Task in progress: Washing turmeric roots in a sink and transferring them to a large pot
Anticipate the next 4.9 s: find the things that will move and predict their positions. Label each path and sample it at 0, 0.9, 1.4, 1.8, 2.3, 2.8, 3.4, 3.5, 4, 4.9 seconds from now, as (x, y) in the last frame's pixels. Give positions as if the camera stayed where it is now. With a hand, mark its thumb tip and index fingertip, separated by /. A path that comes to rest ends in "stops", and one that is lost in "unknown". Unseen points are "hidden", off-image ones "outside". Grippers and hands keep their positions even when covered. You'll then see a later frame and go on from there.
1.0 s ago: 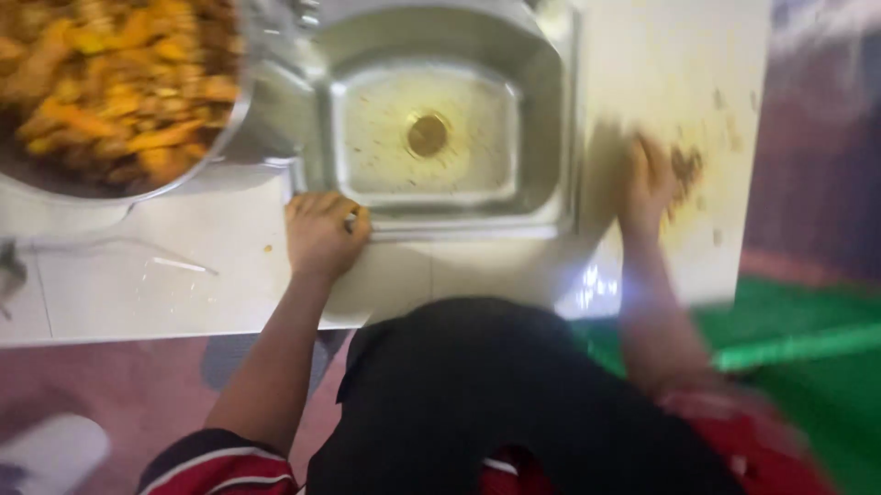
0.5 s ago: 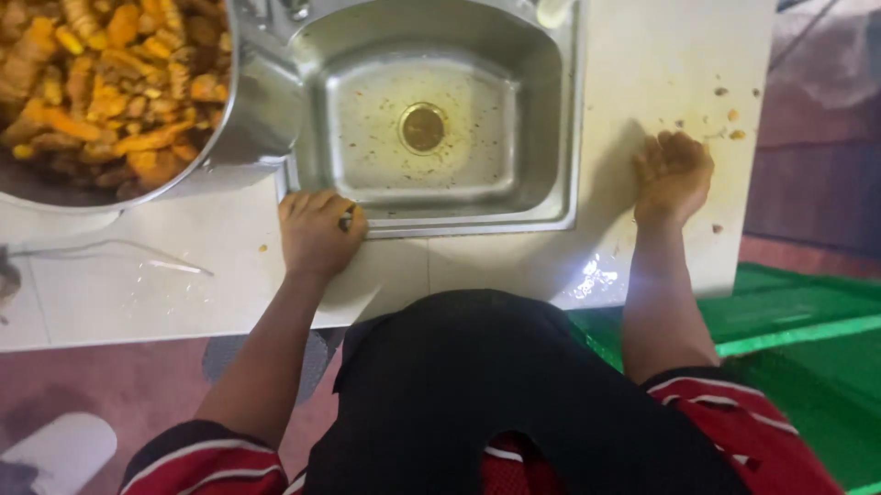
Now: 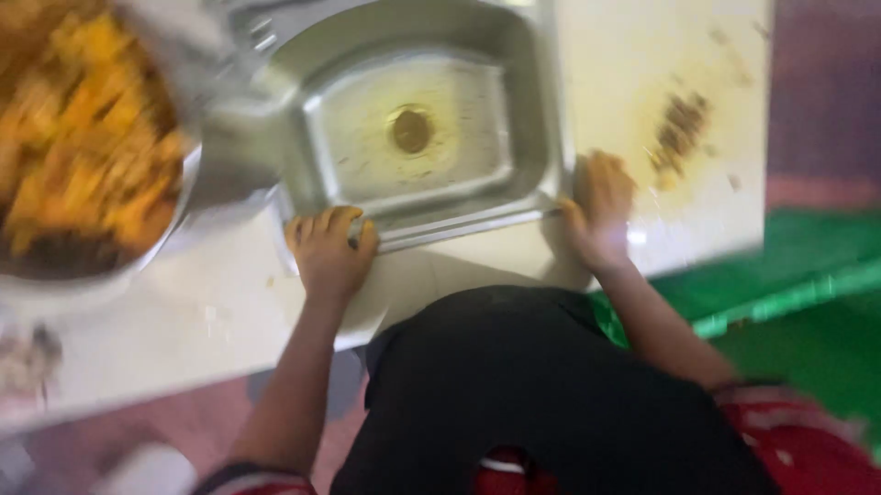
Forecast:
pile of brown turmeric scraps: (679, 132) (710, 105) hidden hidden hidden hidden hidden hidden hidden hidden
left hand: (373, 226)/(363, 216) (627, 97)/(619, 42) (615, 96)/(612, 37) (599, 91)/(609, 38) (610, 91)/(608, 38) (647, 244)/(685, 206) outside (610, 13)/outside (448, 105)/(435, 81) (422, 29)/outside
right hand: (565, 200)/(590, 160) (617, 155)/(624, 100) (657, 63)/(688, 10) (683, 12)/outside (650, 208)/(637, 160) unknown

